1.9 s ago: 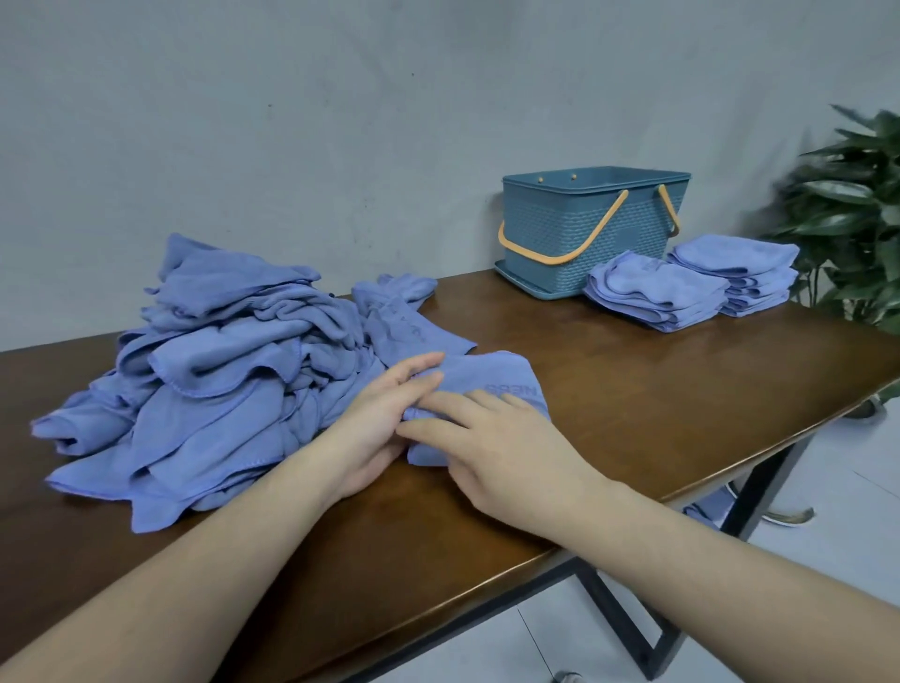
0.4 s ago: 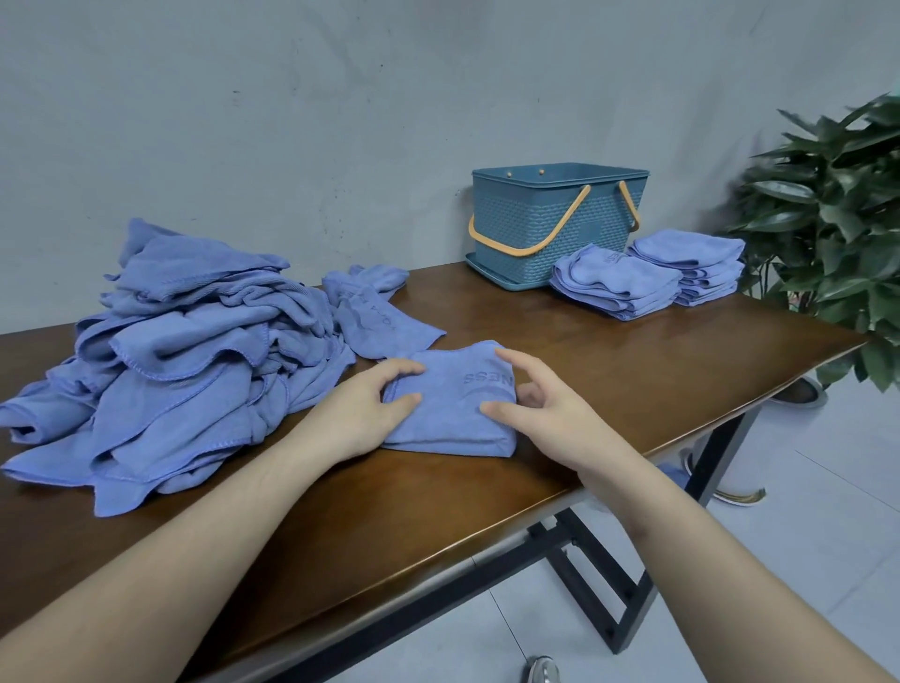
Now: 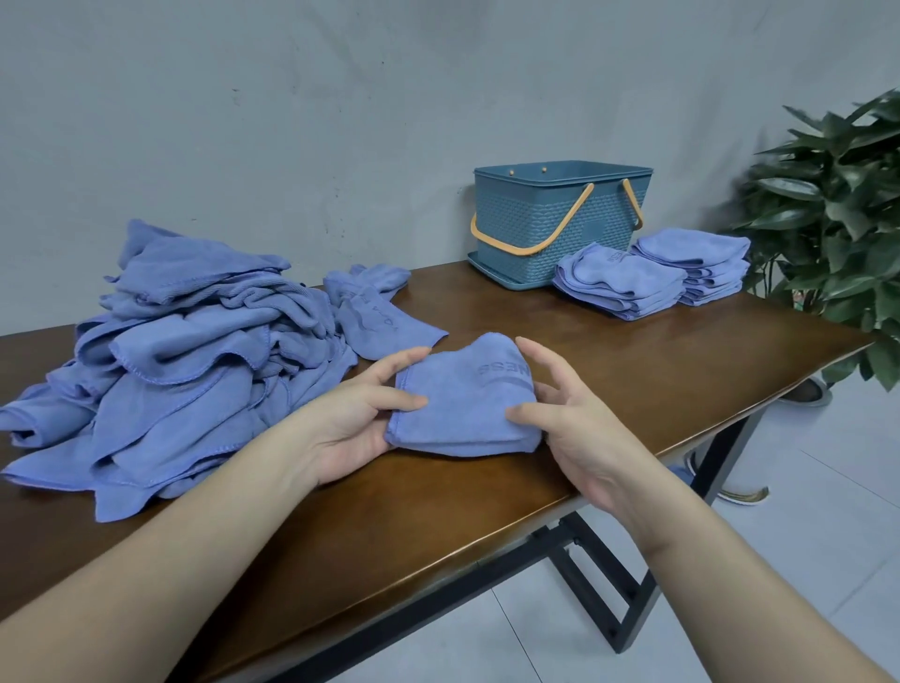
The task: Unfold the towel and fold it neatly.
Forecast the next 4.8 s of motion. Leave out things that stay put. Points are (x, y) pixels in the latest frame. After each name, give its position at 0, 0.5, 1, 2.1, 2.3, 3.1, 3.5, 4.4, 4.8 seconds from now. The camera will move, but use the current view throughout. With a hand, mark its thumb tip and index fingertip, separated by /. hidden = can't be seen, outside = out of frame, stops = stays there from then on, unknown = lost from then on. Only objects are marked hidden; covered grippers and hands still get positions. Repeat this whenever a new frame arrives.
blue towel: (464, 400) (508, 354) (615, 316) (788, 306) (788, 303) (780, 303) stops
blue towel: (375, 311) (375, 311) (375, 311) (375, 311) (375, 311) (375, 311) (375, 311) (405, 321) (409, 321)
left hand: (427, 406)/(437, 352) (462, 380)/(471, 335) (577, 299)/(564, 290) (735, 300)/(743, 291) (745, 301)/(744, 293) (602, 356)/(597, 339) (401, 364)/(390, 338) (430, 362)/(428, 351) (432, 358)/(422, 373)
right hand: (508, 418)/(506, 347) (538, 356)/(527, 307) (646, 323)/(619, 276) (789, 330)/(772, 321) (792, 334)/(775, 315) (642, 368)/(620, 325) (489, 373)/(462, 342) (447, 340)/(441, 340) (465, 304)/(442, 320)

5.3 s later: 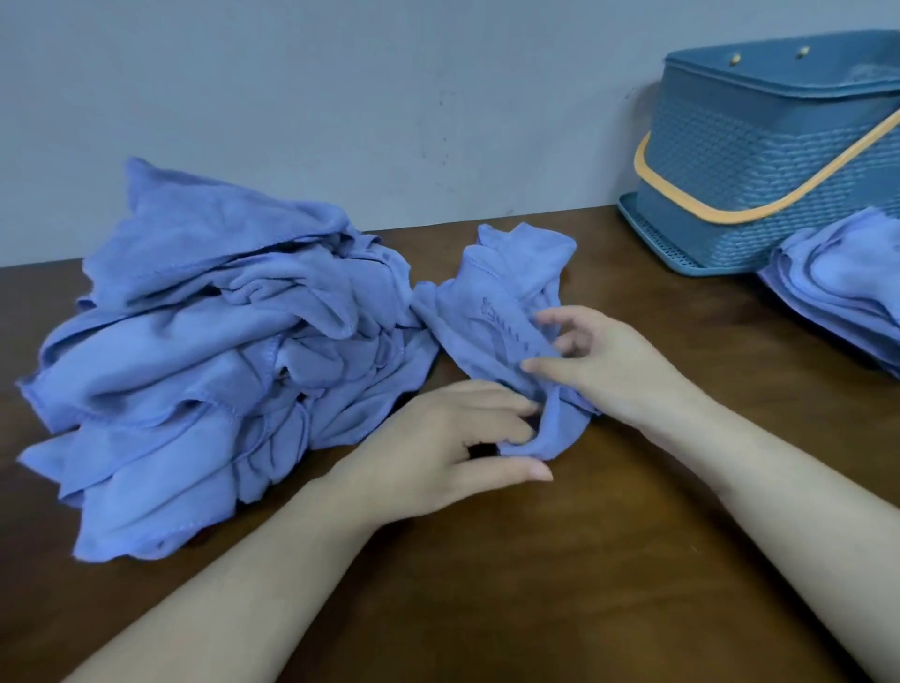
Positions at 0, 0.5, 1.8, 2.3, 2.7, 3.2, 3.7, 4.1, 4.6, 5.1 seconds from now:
blue towel: (506, 331) (515, 396) (587, 565) (624, 484) (639, 485) (578, 614) (558, 541) (529, 486) (561, 457) (564, 451)
left hand: (549, 455)/(511, 457) (485, 450)/(506, 389) (604, 562)/(694, 434) (645, 536)/(626, 529) (489, 504)/(512, 519) outside/(476, 666) (513, 376)/(504, 380) (505, 315)/(507, 307) (506, 326)/(516, 315) (518, 313)/(521, 310)
right hand: (519, 366)/(523, 324) (544, 476)/(489, 487) (589, 619)/(600, 547) outside outside outside (551, 385)/(588, 367) (560, 315)/(595, 326) (665, 289)/(691, 310) (571, 318)/(573, 298)

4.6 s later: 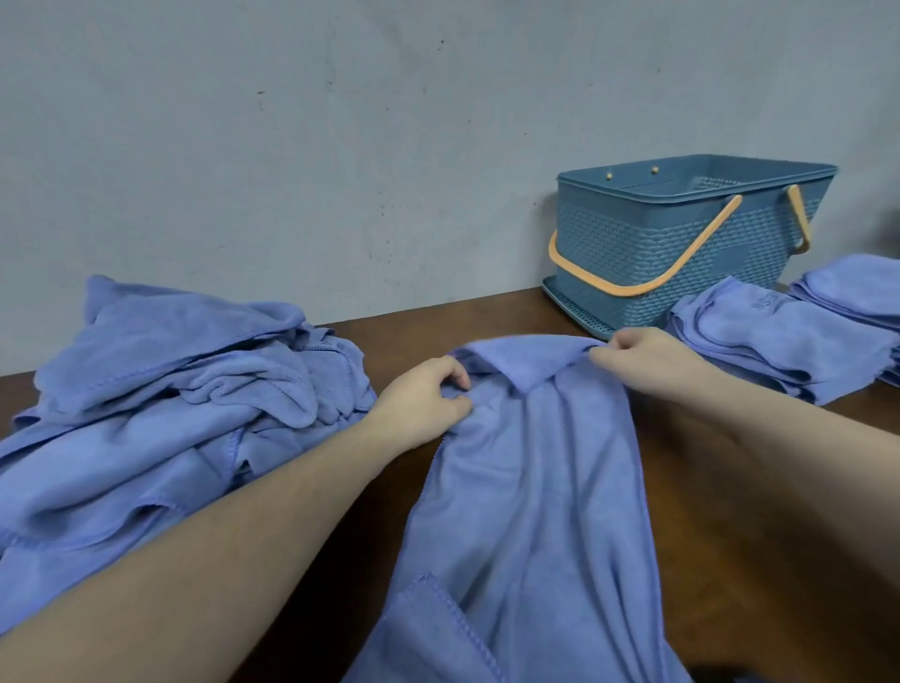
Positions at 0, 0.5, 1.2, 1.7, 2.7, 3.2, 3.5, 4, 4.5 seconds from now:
blue towel: (527, 521) (531, 514) (537, 483) (526, 460) (531, 578) (538, 603) (528, 602) (529, 596) (563, 620)
left hand: (460, 398)/(468, 387) (469, 385)/(472, 383) (454, 387)/(440, 390) (431, 306)/(417, 307) (477, 451)/(478, 478) outside/(481, 644) (427, 681)/outside (376, 592)/(361, 497) (347, 553)/(386, 525)
right hand: (590, 352)/(614, 367) (517, 385)/(516, 367) (599, 299)/(598, 303) (594, 298)/(599, 313) (595, 444)/(578, 446) outside outside outside outside

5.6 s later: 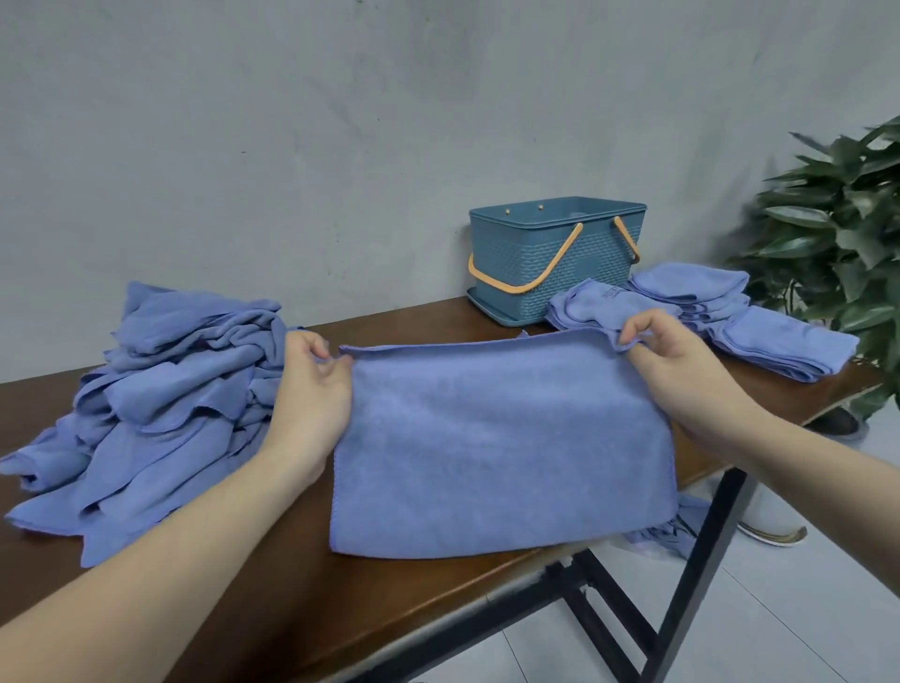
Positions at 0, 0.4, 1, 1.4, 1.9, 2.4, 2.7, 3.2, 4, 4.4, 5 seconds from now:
blue towel: (499, 444) (472, 405) (478, 435) (475, 428) (467, 406) (475, 420) (475, 420) (473, 432) (494, 466) (496, 418) (486, 427)
left hand: (345, 357)/(334, 356) (354, 324)/(383, 322) (381, 368)/(387, 351) (388, 375)/(385, 347) (388, 471)/(404, 442) (379, 486)/(381, 492) (377, 466)/(383, 467) (357, 441)/(366, 440) (372, 496)/(393, 437) (377, 401)/(391, 350) (382, 417)/(386, 387)
right hand: (627, 349)/(620, 342) (557, 291)/(561, 281) (535, 347)/(533, 325) (535, 350)/(546, 320) (588, 444)/(578, 420) (597, 489)/(585, 455) (594, 495)/(583, 459) (611, 454)/(617, 458) (627, 475)/(610, 438) (604, 377)/(582, 350) (582, 392)/(571, 366)

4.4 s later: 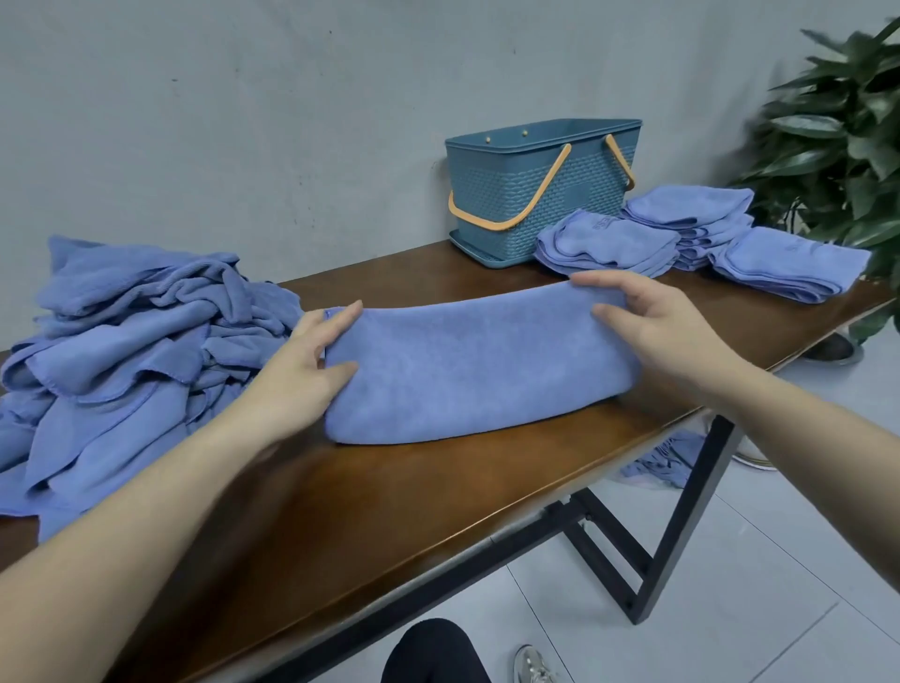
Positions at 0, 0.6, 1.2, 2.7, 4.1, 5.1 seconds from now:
blue towel: (481, 363) (470, 373) (459, 370) (373, 374) (420, 380) (661, 271)
left hand: (349, 354)/(360, 296) (359, 371)/(360, 339) (384, 381)/(403, 343) (372, 356)/(363, 314) (398, 376)/(394, 330) (602, 273)/(589, 221)
right hand: (597, 310)/(571, 281) (574, 330)/(561, 302) (603, 376)/(580, 370) (409, 409)/(367, 363) (467, 392)/(457, 343) (675, 308)/(710, 261)

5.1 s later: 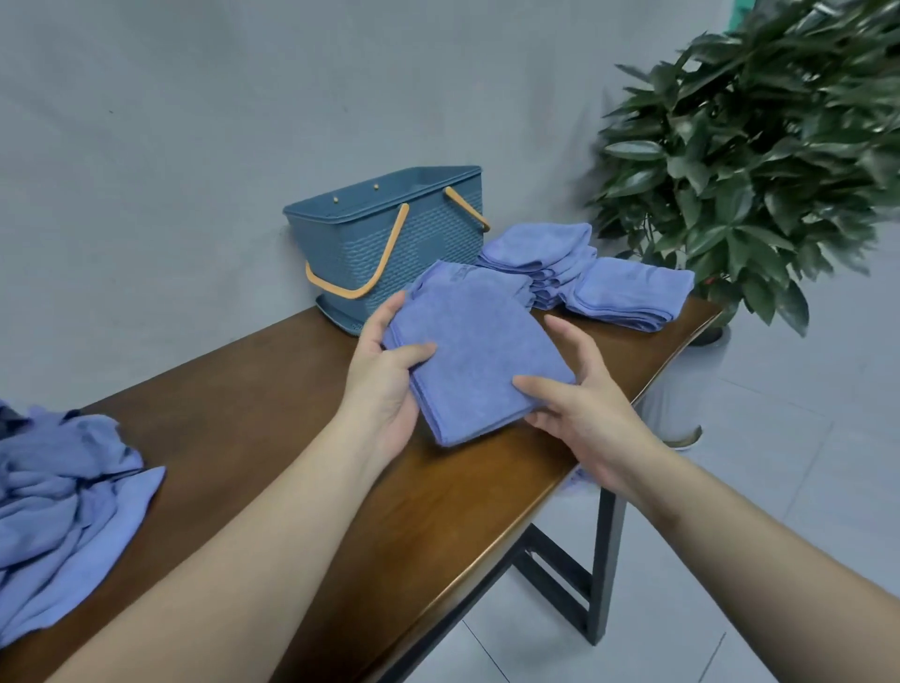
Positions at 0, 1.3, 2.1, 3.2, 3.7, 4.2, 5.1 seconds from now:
blue towel: (475, 359) (542, 336) (567, 326) stops
blue towel: outside outside outside outside outside outside (183, 439)
left hand: (438, 351)/(413, 298) (541, 345)/(539, 341) (348, 468)/(359, 436) outside outside (65, 383)/(71, 396) (157, 396)/(170, 396)
right hand: (512, 380)/(539, 323) (568, 364)/(566, 349) (429, 464)/(394, 423) (68, 497)/(26, 464) (113, 466)/(64, 439) (68, 422)/(69, 358) (130, 398)/(139, 354)

